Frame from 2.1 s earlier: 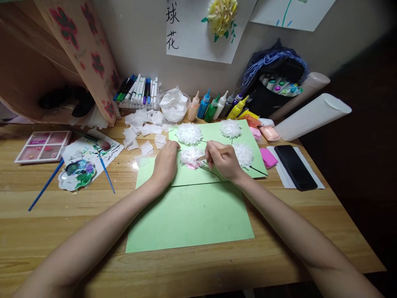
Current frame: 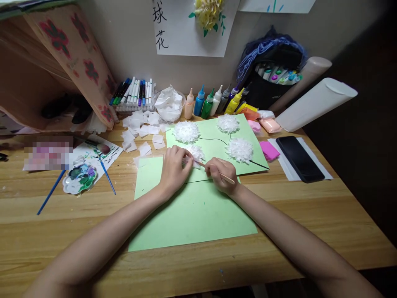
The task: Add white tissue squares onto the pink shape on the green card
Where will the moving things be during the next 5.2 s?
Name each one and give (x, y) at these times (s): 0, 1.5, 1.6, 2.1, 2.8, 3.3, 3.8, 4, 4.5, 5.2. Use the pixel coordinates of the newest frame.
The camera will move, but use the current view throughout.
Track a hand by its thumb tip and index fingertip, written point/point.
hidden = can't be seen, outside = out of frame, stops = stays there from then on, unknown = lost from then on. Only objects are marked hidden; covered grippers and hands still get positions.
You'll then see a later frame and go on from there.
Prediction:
rose-gold tweezers: (215, 172) (219, 156) (218, 165) (213, 166) (193, 140) (223, 157) (228, 171) stops
left hand: (191, 158)/(190, 158) (174, 158)/(179, 152) (175, 158)/(179, 152) (175, 158)/(179, 152) (175, 158)/(180, 152) (172, 153)/(176, 149) (159, 143)/(158, 144) (156, 140)/(157, 142) (159, 142)/(159, 142) (160, 142)/(159, 141)
right hand: (211, 165)/(206, 175) (211, 145)/(211, 162) (212, 155)/(211, 170) (206, 156)/(206, 169) (179, 133)/(193, 149) (219, 145)/(215, 162) (230, 161)/(221, 175) stops

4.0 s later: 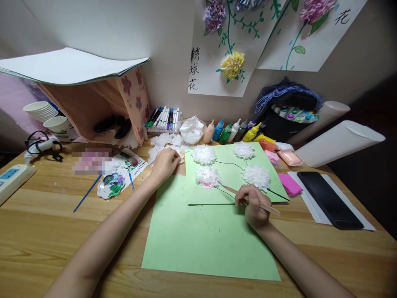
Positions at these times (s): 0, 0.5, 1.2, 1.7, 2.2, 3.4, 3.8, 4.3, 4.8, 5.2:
rose-gold tweezers: (248, 199) (248, 199) (247, 199) (247, 200) (250, 198) (244, 197) (242, 197) (238, 193) (240, 194) (235, 193)
white tissue square: hidden hidden hidden (180, 154) (189, 161) (216, 186) stops
left hand: (178, 158)/(179, 161) (181, 161)/(180, 161) (182, 161)/(180, 160) (179, 159)/(179, 161) (191, 155)/(190, 156) (213, 184)/(215, 184) (215, 193)/(216, 191) (212, 192)/(212, 190) stops
right hand: (249, 190)/(239, 203) (247, 190)/(238, 202) (247, 190)/(238, 203) (247, 191)/(237, 202) (250, 189)/(239, 201) (244, 187)/(235, 199) (241, 188)/(233, 201) (233, 185)/(229, 196) (236, 185)/(231, 195) (227, 186)/(225, 195)

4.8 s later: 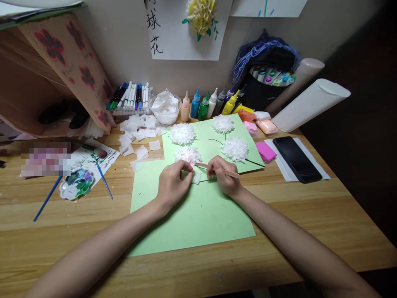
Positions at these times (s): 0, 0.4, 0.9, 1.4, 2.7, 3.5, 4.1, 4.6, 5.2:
rose-gold tweezers: (217, 170) (213, 170) (202, 161) (189, 141) (215, 162) (220, 170) (211, 166) (199, 150) (217, 162)
white tissue square: (194, 167) (193, 167) (191, 164) (189, 160) hidden hidden hidden hidden hidden
white tissue square: (197, 178) (197, 178) (197, 178) (197, 178) (197, 165) (197, 155) (194, 156) (192, 155) hidden
left hand: (189, 173)/(191, 172) (189, 173)/(190, 172) (190, 172)/(190, 173) (189, 173)/(190, 173) (191, 163)/(193, 162) (191, 157)/(193, 156) (179, 153)/(180, 150) (167, 165)/(168, 155) (167, 164)/(169, 156)
right hand: (212, 162)/(209, 173) (204, 165)/(203, 174) (195, 154)/(199, 166) (174, 132)/(186, 148) (210, 155)/(207, 166) (217, 162)/(211, 173) (205, 161)/(205, 171) (193, 140)/(196, 153) (211, 153)/(210, 166)

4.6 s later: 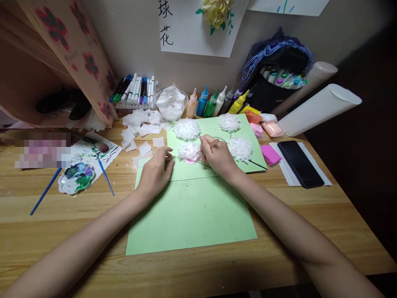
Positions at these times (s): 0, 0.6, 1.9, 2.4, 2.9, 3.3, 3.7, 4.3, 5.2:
rose-gold tweezers: (205, 149) (224, 162) (203, 140) (227, 158) (221, 163) (221, 164) (228, 169) (223, 164) (218, 172)
white tissue square: (158, 142) (158, 142) (158, 142) (158, 142) (158, 142) (157, 144) (187, 169) (205, 162) (184, 150)
left hand: (171, 162)/(173, 152) (171, 162)/(173, 154) (171, 162)/(174, 155) (171, 165)/(176, 159) (153, 140)/(151, 137) (152, 140)/(153, 143) (185, 161)/(184, 164) (198, 159)/(203, 155) (176, 142)/(182, 140)
right hand: (200, 138)/(203, 153) (219, 153)/(216, 167) (193, 130)/(197, 147) (227, 144)/(219, 161) (225, 147)/(218, 165) (225, 149)/(218, 167) (226, 157)/(218, 171) (222, 157)/(216, 167) (212, 164)/(210, 173)

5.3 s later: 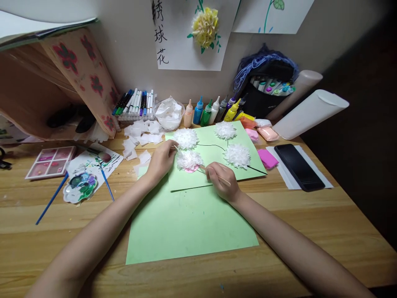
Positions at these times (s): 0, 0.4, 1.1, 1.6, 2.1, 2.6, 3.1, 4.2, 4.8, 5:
rose-gold tweezers: (215, 175) (218, 177) (225, 181) (222, 183) (217, 178) (214, 171) (201, 147) (211, 171) (209, 146) (227, 169)
white tissue square: (182, 157) (177, 155) (200, 170) (198, 168) (195, 164) hidden hidden hidden hidden hidden
left hand: (172, 152)/(179, 148) (170, 157)/(177, 152) (198, 172)/(199, 173) (193, 166)/(194, 169) (186, 157)/(187, 157) (170, 155)/(174, 145) (171, 154)/(174, 143) (171, 154)/(175, 144) (171, 154)/(174, 145) (165, 151)/(170, 141)
right hand: (210, 169)/(208, 179) (214, 168)/(210, 180) (223, 173)/(216, 184) (218, 175)/(212, 187) (211, 170)/(209, 181) (208, 163)/(208, 175) (191, 141)/(199, 155) (205, 163)/(207, 176) (199, 135)/(205, 152) (225, 157)/(220, 171)

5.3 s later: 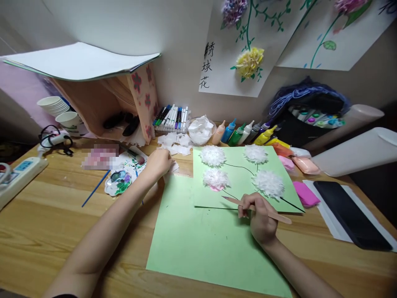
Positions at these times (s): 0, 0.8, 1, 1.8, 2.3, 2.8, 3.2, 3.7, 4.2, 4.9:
rose-gold tweezers: (257, 209) (266, 209) (271, 206) (254, 196) (248, 178) (257, 193) (254, 189) (244, 172) (252, 188) (246, 180)
white tissue square: (174, 167) (199, 169) (230, 206) (228, 182) (227, 181) hidden hidden hidden hidden hidden
left hand: (173, 160)/(170, 162) (204, 167)/(200, 170) (231, 198)/(228, 199) (200, 170)/(202, 164) stops
right hand: (257, 197)/(246, 211) (268, 198)/(253, 207) (272, 194)/(257, 206) (250, 186)/(243, 196) (240, 169)/(238, 183) (251, 181)/(247, 195) (250, 178)/(244, 191) (237, 163)/(236, 179) (246, 177)/(243, 191) (241, 170)/(239, 185)

